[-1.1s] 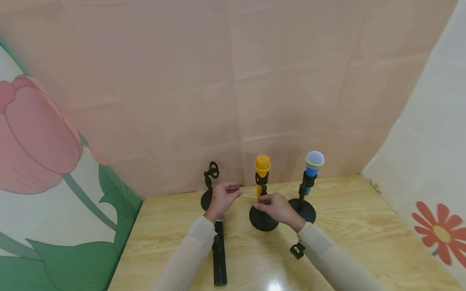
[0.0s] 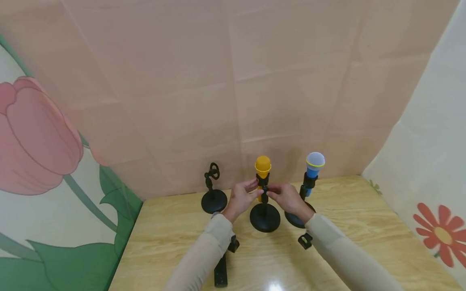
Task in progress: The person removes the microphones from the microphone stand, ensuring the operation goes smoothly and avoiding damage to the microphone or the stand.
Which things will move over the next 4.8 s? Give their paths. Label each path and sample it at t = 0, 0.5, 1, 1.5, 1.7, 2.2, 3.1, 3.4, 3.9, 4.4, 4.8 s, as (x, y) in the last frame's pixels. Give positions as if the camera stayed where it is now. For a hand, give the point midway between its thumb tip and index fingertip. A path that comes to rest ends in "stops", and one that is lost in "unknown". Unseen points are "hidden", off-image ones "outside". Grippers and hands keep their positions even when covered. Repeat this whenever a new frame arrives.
black microphone stand with ring clip: (265, 202) (260, 203) (256, 204) (252, 203) (252, 203) (249, 204) stops
left hand: (269, 184) (267, 186) (264, 186) (262, 189) stops
right hand: (275, 190) (273, 192) (272, 193) (276, 185) (276, 183) (271, 180) (264, 178) stops

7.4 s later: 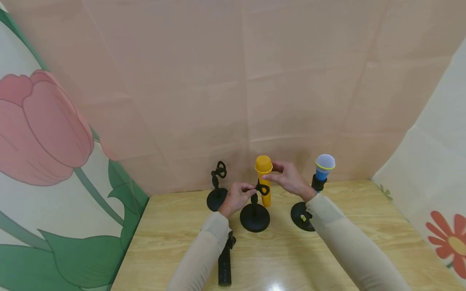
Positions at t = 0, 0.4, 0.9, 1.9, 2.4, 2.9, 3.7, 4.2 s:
yellow microphone: (265, 179) (265, 179) (265, 177) (264, 173) (264, 171) (263, 167) (263, 160) (263, 154)
right hand: (271, 171) (271, 170) (271, 169) (272, 162) (271, 159) (271, 154) (271, 146) (271, 141)

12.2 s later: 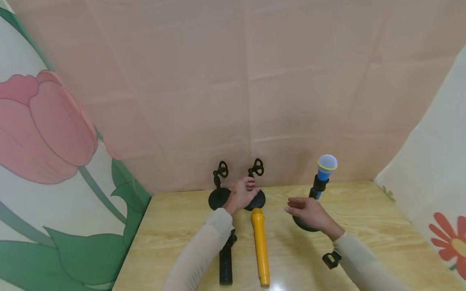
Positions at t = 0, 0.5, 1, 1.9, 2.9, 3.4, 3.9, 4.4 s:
blue toy microphone: (323, 175) (323, 175) (323, 175) (323, 176) (317, 183) (313, 188) stops
black microphone stand with clamp holder: (312, 196) (312, 196) (312, 196) (312, 201) (302, 206) (296, 211) stops
left hand: (266, 185) (276, 187) (292, 188) (309, 193) (308, 196) (308, 199) stops
right hand: (296, 205) (322, 196) (338, 184) (333, 177) (325, 188) (320, 191) (318, 187) (317, 188)

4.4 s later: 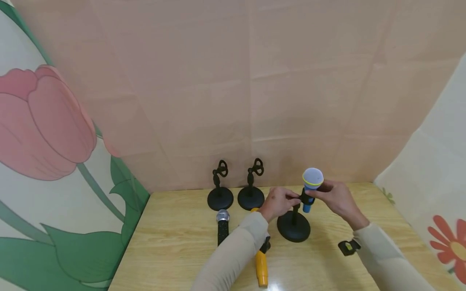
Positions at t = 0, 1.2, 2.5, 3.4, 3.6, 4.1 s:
blue toy microphone: (310, 189) (311, 189) (311, 186) (313, 182) (313, 181) (313, 179)
right hand: (317, 188) (318, 186) (319, 183) (321, 178) stops

